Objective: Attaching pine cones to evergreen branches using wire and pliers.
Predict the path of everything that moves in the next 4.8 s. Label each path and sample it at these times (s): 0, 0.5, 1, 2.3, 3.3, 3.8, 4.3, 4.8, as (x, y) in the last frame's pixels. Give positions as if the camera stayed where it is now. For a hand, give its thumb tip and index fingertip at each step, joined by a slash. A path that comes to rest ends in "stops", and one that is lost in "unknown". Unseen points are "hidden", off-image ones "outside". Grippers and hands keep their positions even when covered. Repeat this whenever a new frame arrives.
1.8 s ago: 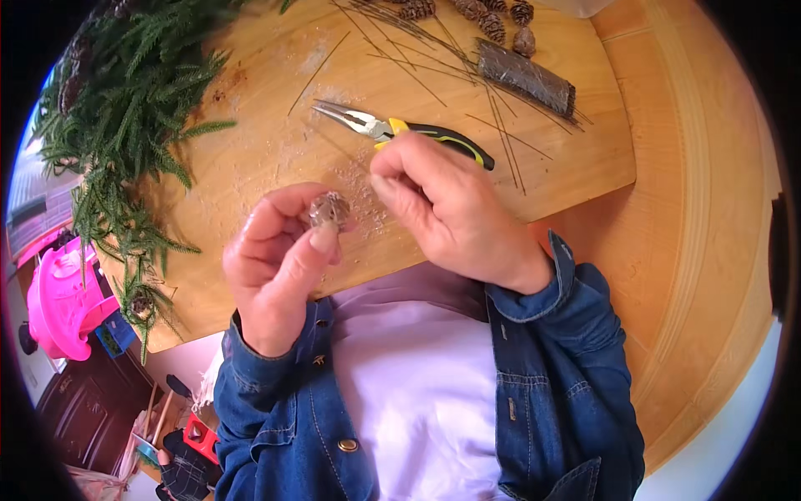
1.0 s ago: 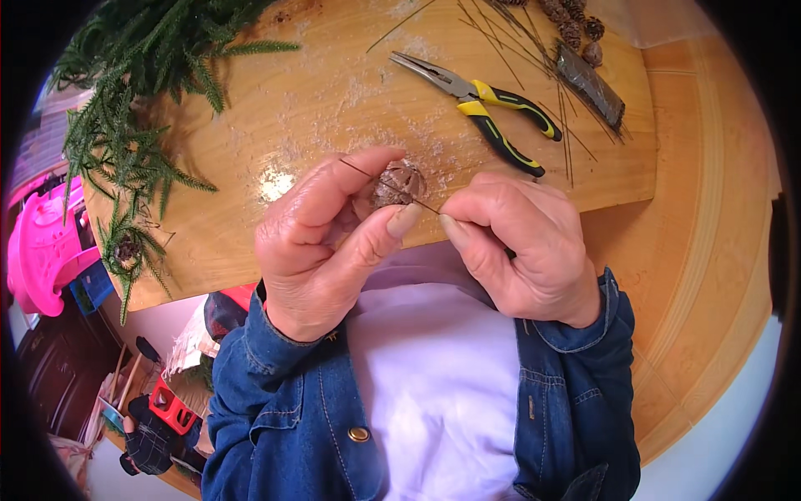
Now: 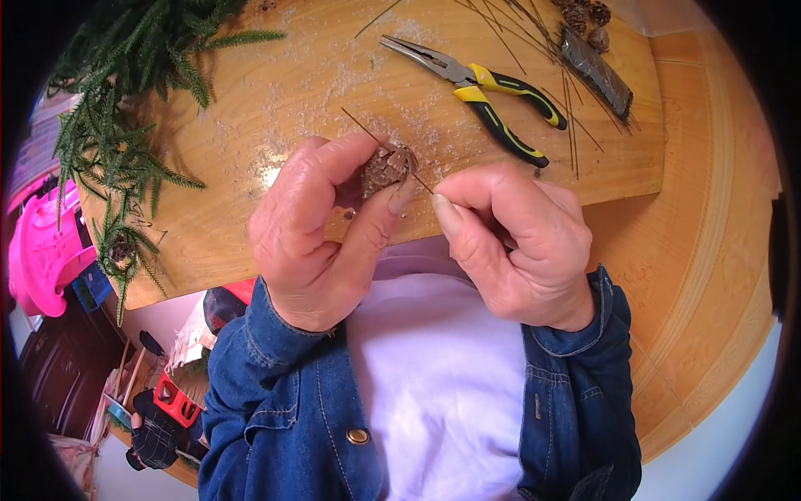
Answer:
small frosted pine cone: (388, 169) (398, 168) (426, 157) (457, 231) (454, 232) (450, 215) (439, 195) (442, 216)
thin brown wire: (390, 150) (395, 145) (400, 136) (460, 208) (465, 212) (479, 149) (444, 153) (461, 184)
left hand: (398, 192)/(372, 149) (400, 195)/(392, 143) (401, 158)/(421, 127) (471, 263)/(458, 214) (461, 259)/(464, 223) (455, 229)/(463, 201) (418, 183)/(440, 171) (444, 235)/(451, 199)
right hand: (446, 208)/(446, 198) (451, 198)/(455, 185) (465, 193)/(464, 183) (512, 237)/(532, 239) (468, 177)/(487, 206) (472, 160)/(483, 190) (476, 224)/(482, 209) (479, 220)/(489, 221)

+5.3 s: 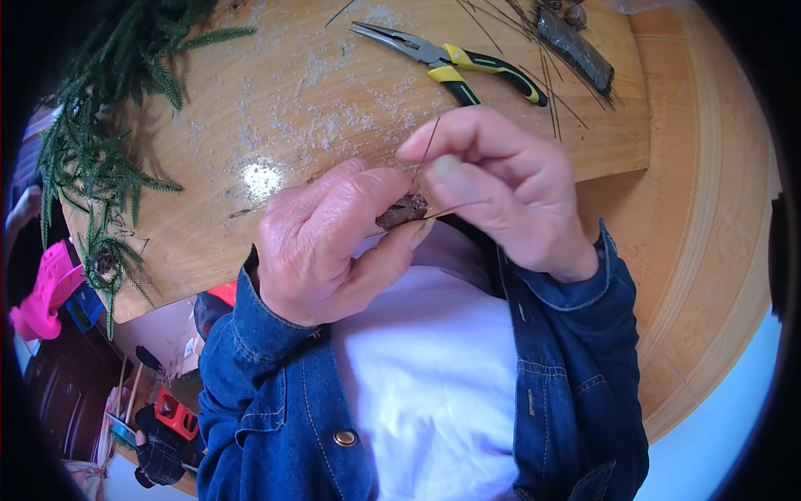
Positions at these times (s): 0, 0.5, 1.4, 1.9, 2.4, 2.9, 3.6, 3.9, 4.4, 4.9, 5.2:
small frosted pine cone: (403, 210) (402, 200) (404, 198) (403, 228) (400, 238) (405, 249) (409, 226) (408, 212) (407, 189) (408, 162) (410, 165)
thin brown wire: (421, 169) (428, 179) (445, 177) (450, 182) hidden hidden hidden hidden hidden (443, 153) (454, 150)
left hand: (407, 219)/(410, 190) (409, 218)/(399, 156) (416, 212)/(425, 187) (398, 242)/(416, 226) (389, 244)/(416, 227) (398, 259)/(418, 248) (414, 250)/(422, 212) (399, 223)/(407, 198) (391, 209)/(392, 186) (378, 191)/(380, 140) (200, 223)/(167, 157)
right hand: (440, 172)/(426, 161) (434, 166)/(436, 162) (436, 201)/(453, 193) (429, 237)/(434, 212) (444, 234)/(433, 228) (446, 246)/(460, 232) (451, 225)/(490, 231) (429, 197)/(462, 207) (440, 169)/(468, 183) (388, 200)/(384, 136) (394, 181)/(384, 149)

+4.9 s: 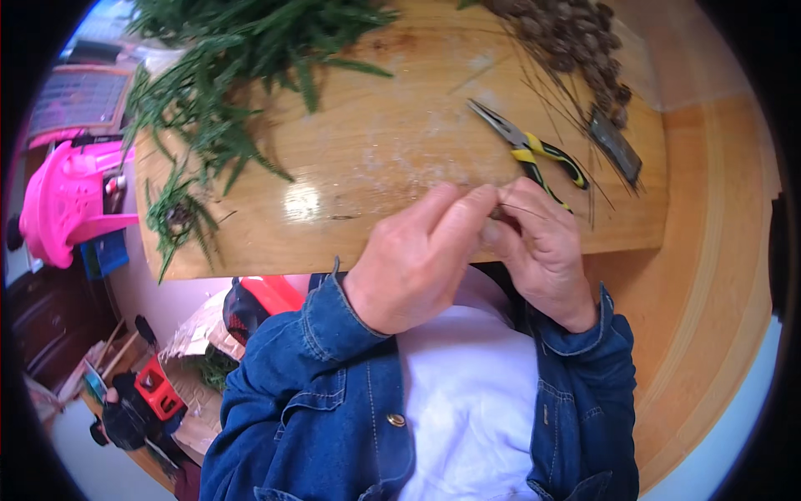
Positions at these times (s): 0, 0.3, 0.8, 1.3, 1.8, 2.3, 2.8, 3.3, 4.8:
small frosted pine cone: (496, 210) (498, 213) (500, 223) (514, 205) (530, 201) (559, 177) (563, 171) (557, 186) (550, 172)
thin brown wire: (519, 209) (529, 208) (531, 205) (505, 173) (548, 166) (563, 140) (568, 142) (567, 160) hidden
evergreen sprig: (223, 135) (223, 135) (204, 134) (268, 122) (416, 175) (485, 186) (498, 196) (491, 189) (487, 178)
left hand: (469, 227)/(483, 192) (332, 209)/(329, 148) (186, 150)/(177, 134) (226, 130)/(244, 105) (394, 174)/(405, 131) (371, 137)/(431, 124) (461, 209)/(481, 194) (461, 217)/(472, 206) (470, 204)/(471, 157)
right hand: (476, 235)/(482, 190) (484, 222)/(485, 198) (504, 230)/(494, 205) (507, 220)/(504, 186) (544, 210)/(507, 170) (579, 162)/(535, 141) (591, 167)/(551, 144) (570, 188)/(538, 157) (577, 168)/(530, 170)

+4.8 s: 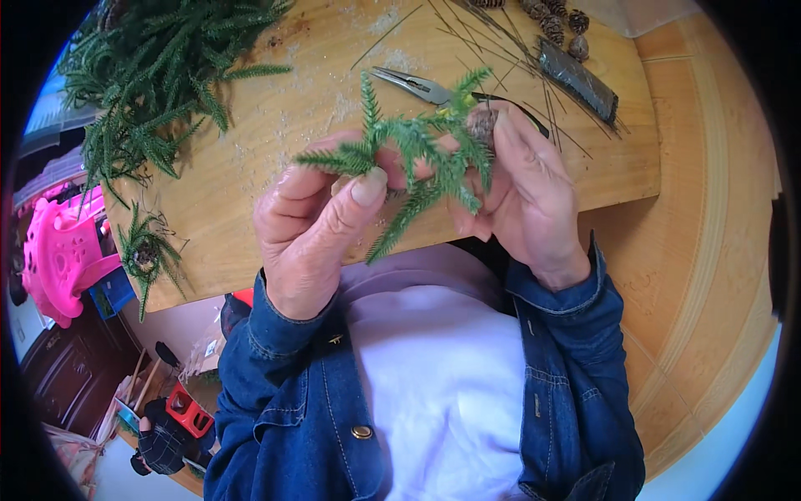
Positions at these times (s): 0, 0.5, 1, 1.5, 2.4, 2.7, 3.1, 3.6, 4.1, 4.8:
small frosted pine cone: (482, 128) (469, 237) (445, 230) (447, 233) (451, 228) (451, 224) (445, 216) (440, 215) (434, 223) (435, 237)
thin brown wire: hidden hidden (422, 201) (426, 206) (432, 201) (426, 189) (419, 177) hidden hidden (398, 197)
evergreen sprig: (413, 150) (390, 156) (388, 158) (399, 164) (402, 172) (403, 174) (400, 186) (406, 191) (403, 191) (409, 200)
left hand: (372, 192)/(369, 135) (363, 183)/(343, 141) (374, 193)/(359, 158) (370, 198)/(353, 156) (378, 202)/(365, 175) (380, 201)/(365, 178) (387, 219)/(381, 191) (374, 230)/(390, 192) (388, 224)/(388, 198) (390, 243)/(394, 210)
right hand: (519, 115)/(456, 130) (464, 256)/(469, 207) (437, 245)/(445, 210) (446, 239)/(446, 220) (449, 242)/(443, 200) (448, 240)/(453, 191) (441, 234)/(448, 165) (426, 243)/(425, 176) (416, 242)/(421, 185) (418, 255)/(420, 206)

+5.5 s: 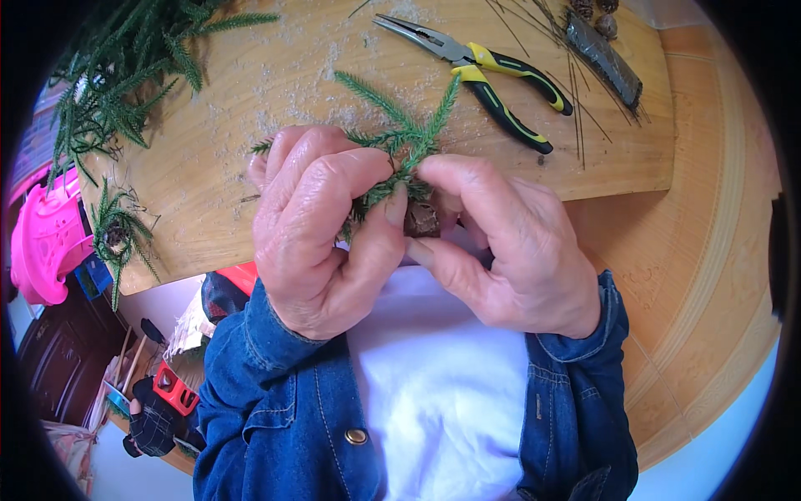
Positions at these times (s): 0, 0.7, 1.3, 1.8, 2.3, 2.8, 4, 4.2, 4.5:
small frosted pine cone: (422, 218) (410, 258) (380, 295) (367, 279) (376, 238) (381, 290) (336, 224) (327, 200) (339, 202)
thin brown wire: (403, 169) (404, 170) hidden hidden (403, 187) hidden hidden (300, 101) (314, 107)
evergreen sprig: (400, 163) (385, 200) (359, 224) (351, 221) (374, 179) (366, 222) (313, 158) (302, 144) (311, 148)
left hand: (377, 196)/(378, 174) (395, 214)/(392, 188) (381, 254)/(380, 225) (372, 251)/(369, 219) (366, 215)/(351, 172) (394, 258)/(393, 215) (326, 197)/(320, 158) (260, 146)/(272, 108) (279, 150)/(294, 110)
right hand: (421, 237)/(424, 169) (423, 194)/(442, 176) (443, 270)/(422, 242) (449, 257)/(432, 223) (433, 210)/(459, 204) (467, 233)/(461, 216) (513, 199)/(535, 157) (511, 142)/(532, 90) (524, 129)/(522, 87)

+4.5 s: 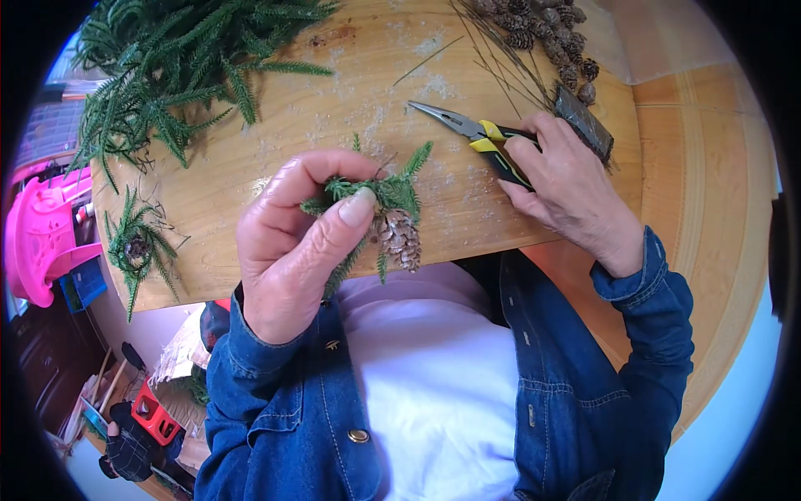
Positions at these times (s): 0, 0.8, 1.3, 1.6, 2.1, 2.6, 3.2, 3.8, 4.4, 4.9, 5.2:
small frosted pine cone: (399, 238) (367, 244) (376, 255) (383, 245) (395, 230) (379, 219) (375, 285) (387, 279) (382, 281) (382, 276) (383, 269)
thin brown wire: (384, 164) (362, 167) (378, 170) (379, 166) (379, 162) hidden hidden hidden (386, 213) hidden hidden
evergreen sprig: (379, 195) (366, 203) (379, 218) (381, 207) (384, 190) (372, 254) (392, 247) (402, 244) stops
yellow and black needle-nose pliers: (486, 137) (497, 223) (492, 220) (490, 220) (484, 217) (469, 217) (496, 241) (496, 240) (503, 232) (485, 245) (478, 242)
left hand: (358, 194)/(364, 163) (331, 179)/(344, 163) (349, 184)/(368, 170) unknown
right hand: (518, 184)/(518, 151) (521, 277)/(506, 245) (514, 275)/(496, 245) (514, 273)/(493, 241) (513, 264)/(489, 240) (502, 247)/(503, 231) (534, 311)/(507, 276) (531, 317)/(507, 276) (524, 291)/(512, 253) (510, 277)/(498, 257) (506, 279)/(498, 256)

